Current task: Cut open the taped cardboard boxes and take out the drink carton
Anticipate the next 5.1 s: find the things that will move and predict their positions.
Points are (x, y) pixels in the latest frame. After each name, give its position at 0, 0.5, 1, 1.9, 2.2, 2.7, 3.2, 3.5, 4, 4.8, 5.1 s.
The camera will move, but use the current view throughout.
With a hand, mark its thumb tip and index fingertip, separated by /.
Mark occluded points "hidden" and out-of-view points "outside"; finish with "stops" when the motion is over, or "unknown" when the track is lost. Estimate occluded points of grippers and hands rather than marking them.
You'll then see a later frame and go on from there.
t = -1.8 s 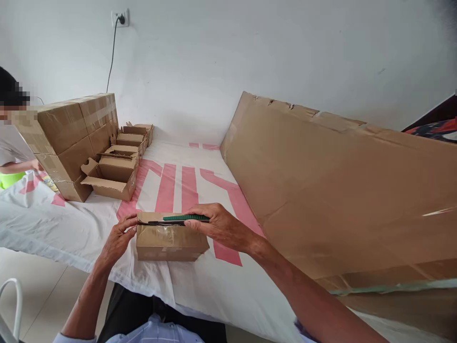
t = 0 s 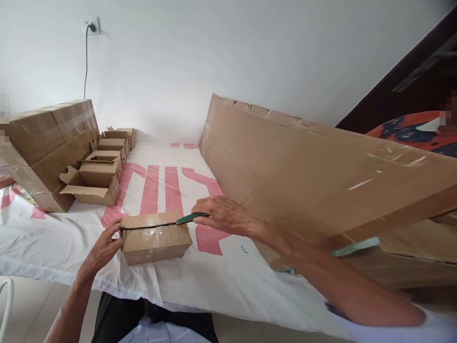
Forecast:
green utility knife: (194, 217) (214, 232) stops
small taped cardboard box: (155, 237) (154, 237) (152, 234) (147, 244) (150, 248) (153, 245) (153, 246) (154, 246) (151, 240) stops
green and white drink carton: hidden hidden (152, 242) (152, 242) (152, 242) (152, 242) (145, 245) (148, 232) (148, 224) (135, 184) (138, 185)
left hand: (125, 241)/(135, 224) (132, 239)/(137, 223) (132, 257)/(126, 209) (123, 261)/(124, 216) (131, 239)/(124, 223) (125, 235)/(123, 215) (126, 248)/(123, 216) (125, 248)/(123, 216) (137, 217)/(139, 203) (140, 199)/(142, 184) (142, 200)/(143, 186)
right hand: (191, 215)/(197, 222) (218, 238)/(212, 231) (170, 247)/(170, 207) (170, 226)/(166, 210) (187, 220)/(180, 207) (162, 246)/(160, 242) (159, 248)/(156, 242) (161, 238)/(157, 231) (149, 220)/(152, 225) (137, 193)/(133, 184) (141, 194)/(137, 186)

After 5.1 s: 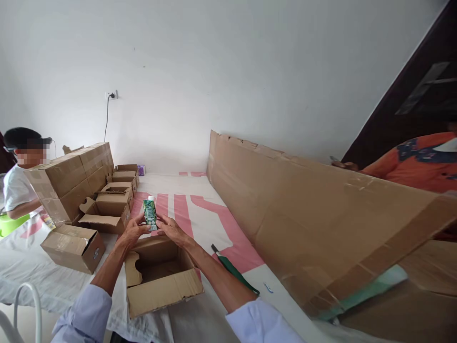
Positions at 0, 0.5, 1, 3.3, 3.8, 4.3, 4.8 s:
green and white drink carton: (150, 213) (151, 214) (151, 214) (188, 200) (184, 202) (173, 208) (150, 219)
open empty cardboard box: (106, 214) (106, 214) (106, 214) hidden hidden (120, 192) (120, 192)
right hand: (152, 221)/(149, 214) (153, 222)/(150, 216) (153, 222)/(149, 217) (192, 209)/(188, 204) (189, 211)/(184, 206) (178, 217)/(174, 209) (152, 223)/(148, 217)

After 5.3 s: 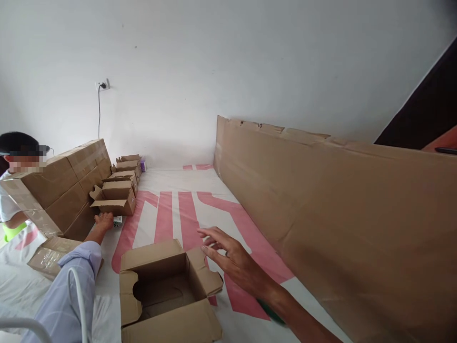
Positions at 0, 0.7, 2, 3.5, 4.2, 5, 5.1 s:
green utility knife: (270, 311) (270, 311) (270, 311) (255, 292) (199, 277) (156, 288) (149, 291)
small taped cardboard box: (167, 293) (167, 293) hidden (104, 221) stops
small taped cardboard box: (57, 257) (57, 257) (57, 257) (71, 269) (122, 294) (144, 299) (144, 299)
left hand: (115, 224)/(112, 219) (130, 228)/(129, 226) unknown
right hand: (202, 244)/(193, 235) (208, 282)/(202, 254) (186, 288)/(183, 271) (261, 302)/(262, 300) (208, 277)/(200, 276) (177, 280)/(171, 281) (170, 283)/(164, 284)

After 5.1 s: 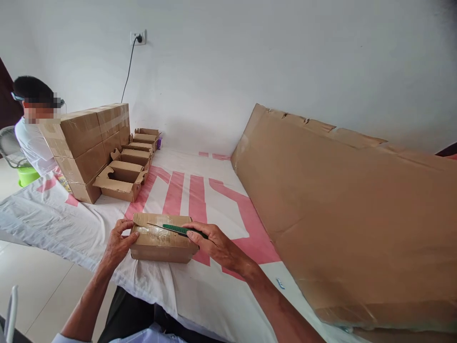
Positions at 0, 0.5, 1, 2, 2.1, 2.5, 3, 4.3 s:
green utility knife: (179, 230) (172, 225) (166, 222) stops
right hand: (187, 232)/(179, 234) (180, 225)/(175, 233) (173, 222)/(172, 231) (173, 216)/(175, 229) (173, 218)/(174, 229) stops

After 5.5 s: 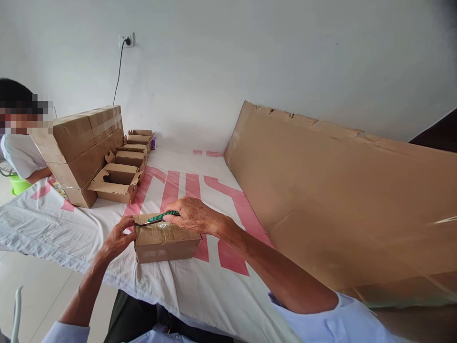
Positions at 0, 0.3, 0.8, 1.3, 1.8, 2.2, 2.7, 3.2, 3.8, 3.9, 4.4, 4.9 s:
green utility knife: (163, 216) (164, 217) (171, 218) (173, 218) (177, 218) (183, 218) (192, 223) (207, 221) (187, 218) (192, 216) (212, 224) (191, 219)
small taped cardboard box: (166, 238) (167, 239) (170, 239) (170, 239) (171, 238) (172, 239) (176, 240) (181, 242) (173, 235) (173, 235) (183, 238) (179, 236)
left hand: (139, 234)/(144, 222) (138, 236)/(145, 223) (140, 238)/(147, 226) (142, 236)/(147, 225) (142, 237)/(149, 225) (142, 237)/(150, 225) (145, 238)/(153, 226) (148, 239)/(158, 227) (143, 229)/(152, 219) (145, 229)/(154, 219) (151, 233)/(161, 222) (146, 228)/(156, 222)
right hand: (167, 217)/(169, 226) (168, 217)/(171, 226) (174, 218)/(178, 228) (177, 218)/(180, 228) (180, 217)/(186, 229) (187, 218)/(190, 228) (195, 223)/(188, 228) (210, 222)/(204, 229) (193, 218)/(196, 229) (198, 218)/(201, 228) (215, 225)/(208, 230) (196, 217)/(203, 227)

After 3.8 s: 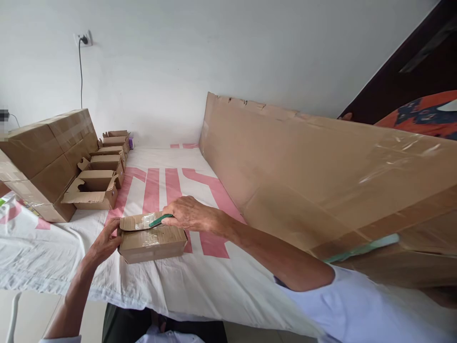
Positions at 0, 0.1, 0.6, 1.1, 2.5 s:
green utility knife: (161, 219) (166, 216) (186, 220) (166, 219) (207, 216)
small taped cardboard box: (153, 238) (153, 237) (162, 238) stops
left hand: (122, 238)/(131, 225) (124, 238)/(132, 225) (130, 241)/(140, 227) (125, 237)/(135, 227) (128, 240)/(139, 227)
right hand: (167, 219)/(172, 228) (171, 217)/(175, 227) (188, 221)/(184, 226) (169, 217)/(178, 226) (211, 218)/(209, 223)

